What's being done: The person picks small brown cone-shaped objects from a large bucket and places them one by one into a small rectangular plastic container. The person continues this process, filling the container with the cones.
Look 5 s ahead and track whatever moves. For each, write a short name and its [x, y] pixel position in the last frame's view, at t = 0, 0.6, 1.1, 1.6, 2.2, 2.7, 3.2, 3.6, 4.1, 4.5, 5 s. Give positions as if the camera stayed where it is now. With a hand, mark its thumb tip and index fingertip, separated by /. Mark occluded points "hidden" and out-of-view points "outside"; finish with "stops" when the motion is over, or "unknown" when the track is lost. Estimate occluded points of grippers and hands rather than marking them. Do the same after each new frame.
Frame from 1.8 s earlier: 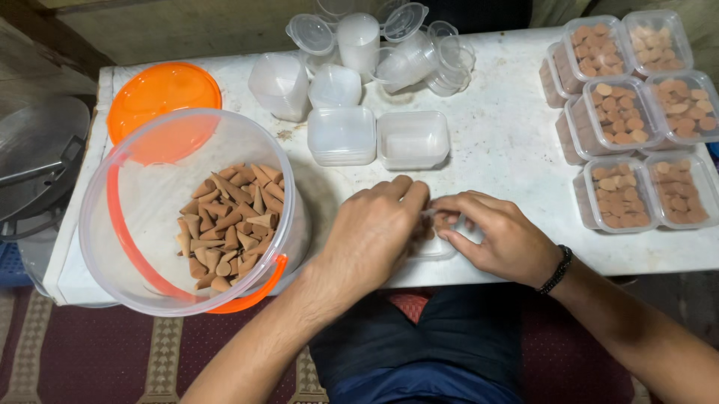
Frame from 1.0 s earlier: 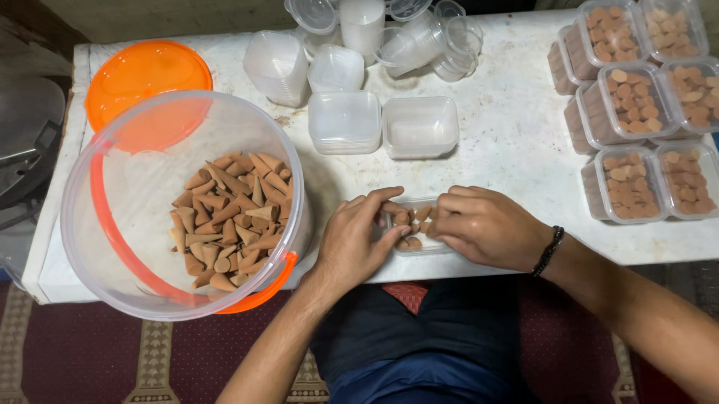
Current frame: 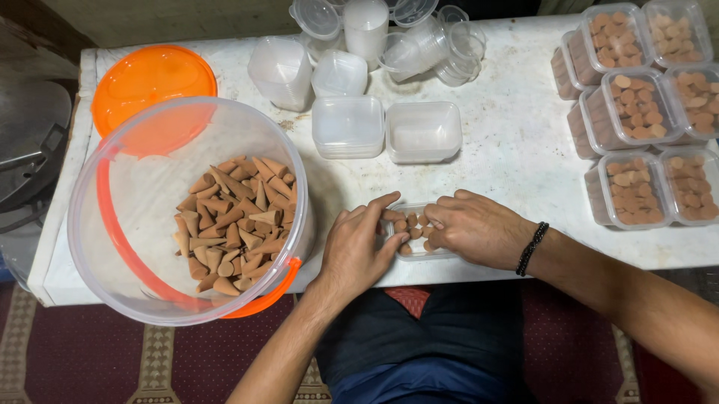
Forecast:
left hand: [402, 237]/[399, 195] [418, 244]/[417, 196] [424, 277]/[404, 190] [415, 264]/[406, 190] [416, 263]/[406, 192] [416, 260]/[403, 192] [416, 259]/[404, 192] [414, 257]/[405, 192] [417, 258]/[404, 192] [419, 264]/[405, 193] [419, 266]/[403, 190]
right hand: [437, 239]/[439, 245] [426, 239]/[435, 239] [428, 244]/[433, 242] [421, 246]/[420, 244] [430, 244]/[428, 241] [441, 244]/[443, 248] [434, 247]/[434, 249] [438, 250]/[436, 249] [432, 253]/[434, 250] [443, 243]/[435, 242] [459, 232]/[452, 231]

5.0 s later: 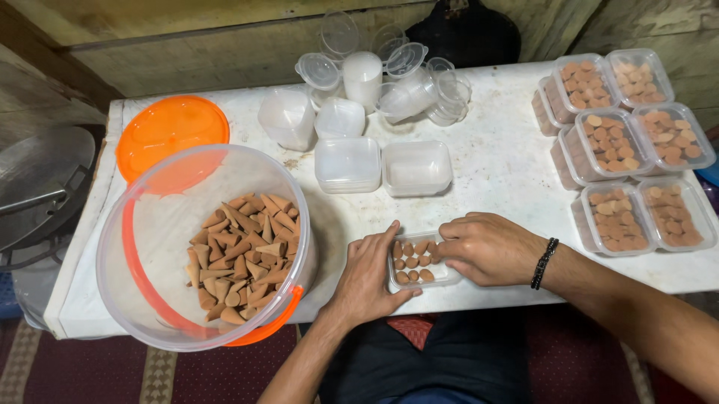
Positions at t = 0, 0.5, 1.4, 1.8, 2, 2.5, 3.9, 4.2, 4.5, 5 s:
left hand: [415, 295]/[397, 223] [411, 288]/[397, 222] [214, 291]/[220, 267] [199, 277]/[203, 265] [206, 278]/[214, 272] [222, 244]/[232, 243] [254, 254]/[262, 254] [248, 257]/[263, 248] [250, 261]/[271, 252] [232, 252]/[229, 246]
right hand: [451, 262]/[445, 260] [454, 260]/[450, 260] [330, 233]/[311, 209] [226, 231]/[205, 212] [243, 225]/[221, 204] [241, 226]/[224, 203] [241, 234]/[219, 204] [237, 236]/[216, 203] [238, 234]/[215, 203] [234, 228]/[224, 201]

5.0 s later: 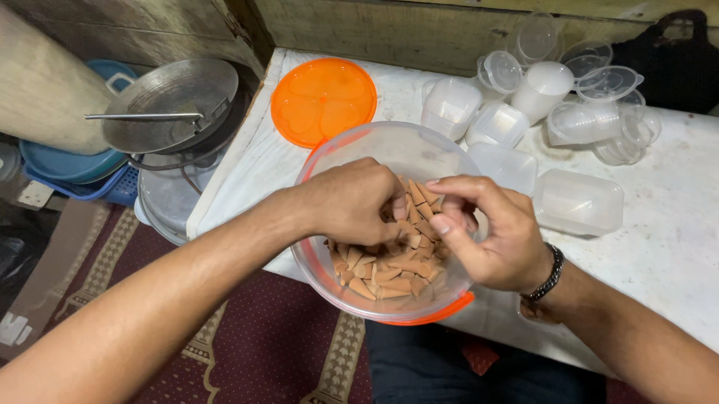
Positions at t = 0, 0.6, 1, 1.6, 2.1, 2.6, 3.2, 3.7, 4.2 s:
small brown cone: hidden [645, 347] [637, 324] hidden hidden hidden [563, 318] stops
left hand: [402, 232]/[393, 224] [652, 366]/[673, 344] [630, 340]/[648, 318] [540, 335]/[554, 253] [545, 330]/[553, 253] stops
right hand: [434, 215]/[432, 186] [630, 353]/[635, 325] [652, 341]/[661, 318] [574, 317]/[578, 318] [559, 316]/[566, 318] [560, 319]/[566, 320] [570, 323]/[565, 317] [590, 316]/[591, 319] [586, 315]/[577, 322]

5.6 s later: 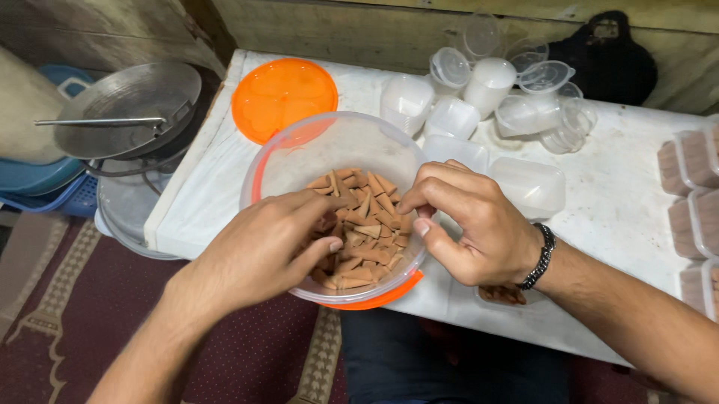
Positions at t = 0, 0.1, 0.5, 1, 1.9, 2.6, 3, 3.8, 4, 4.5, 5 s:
small brown cone: hidden hidden hidden hidden hidden [571, 291] [555, 263] [551, 268] [545, 268] stops
left hand: [334, 243]/[341, 210] [329, 245]/[339, 215] [308, 250]/[320, 246] [299, 253]/[315, 259] [322, 239]/[322, 216] [567, 294]/[580, 281] [547, 276]/[556, 229] [515, 324]/[529, 243] stops
right hand: [423, 217]/[406, 215] [398, 211]/[384, 210] [374, 204]/[359, 191] [369, 210]/[359, 191] [374, 211]/[364, 184] [614, 266]/[606, 247] [570, 275]/[562, 269] [552, 274]/[553, 273] [545, 274]/[546, 273] stops

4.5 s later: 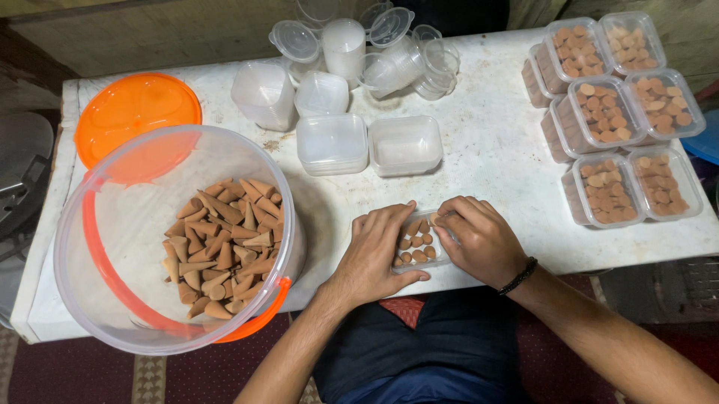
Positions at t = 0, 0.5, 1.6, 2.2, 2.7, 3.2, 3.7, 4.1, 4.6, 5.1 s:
left hand: [423, 279]/[416, 205] [424, 278]/[416, 207] [431, 299]/[418, 212] [250, 355]/[264, 301] [142, 256]/[165, 228] [162, 271]/[177, 267] [184, 276]/[192, 273] [191, 289]/[196, 274] [165, 264]/[184, 261] [439, 298]/[444, 260]
right hand: [438, 226]/[441, 227] [441, 225]/[442, 224] [449, 225]/[451, 217] [331, 249]/[327, 238] [204, 229]/[190, 221] [207, 256]/[191, 242] [229, 255]/[213, 241] [223, 251]/[205, 239] [220, 244]/[207, 240] [469, 220]/[463, 211]

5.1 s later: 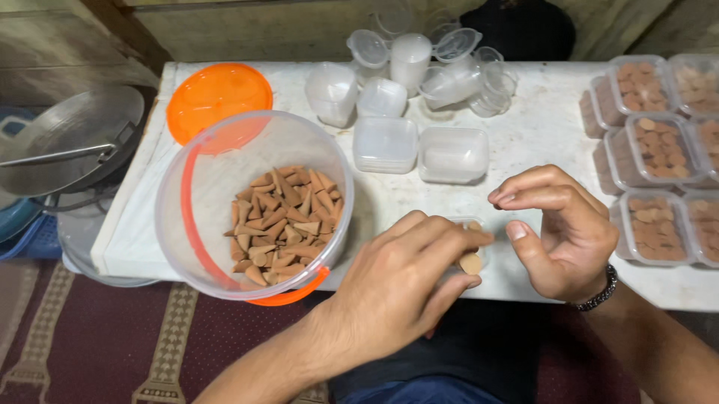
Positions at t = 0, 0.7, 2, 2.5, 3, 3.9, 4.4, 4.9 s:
small brown cone: [471, 264] [486, 247] hidden hidden hidden hidden hidden hidden
left hand: [477, 274]/[486, 242] [480, 251]/[487, 188] [444, 233]/[448, 197] [469, 251]/[465, 246] [475, 247]/[468, 243] [477, 259]/[474, 255] [483, 254]/[476, 254] [476, 248]/[471, 243]
right hand: [513, 216]/[508, 207] [492, 258]/[488, 248] [476, 249]/[478, 246] [492, 242]/[495, 235] [497, 242]/[498, 236] [501, 238]/[503, 231] [501, 240]/[503, 235] [506, 237]/[508, 234]

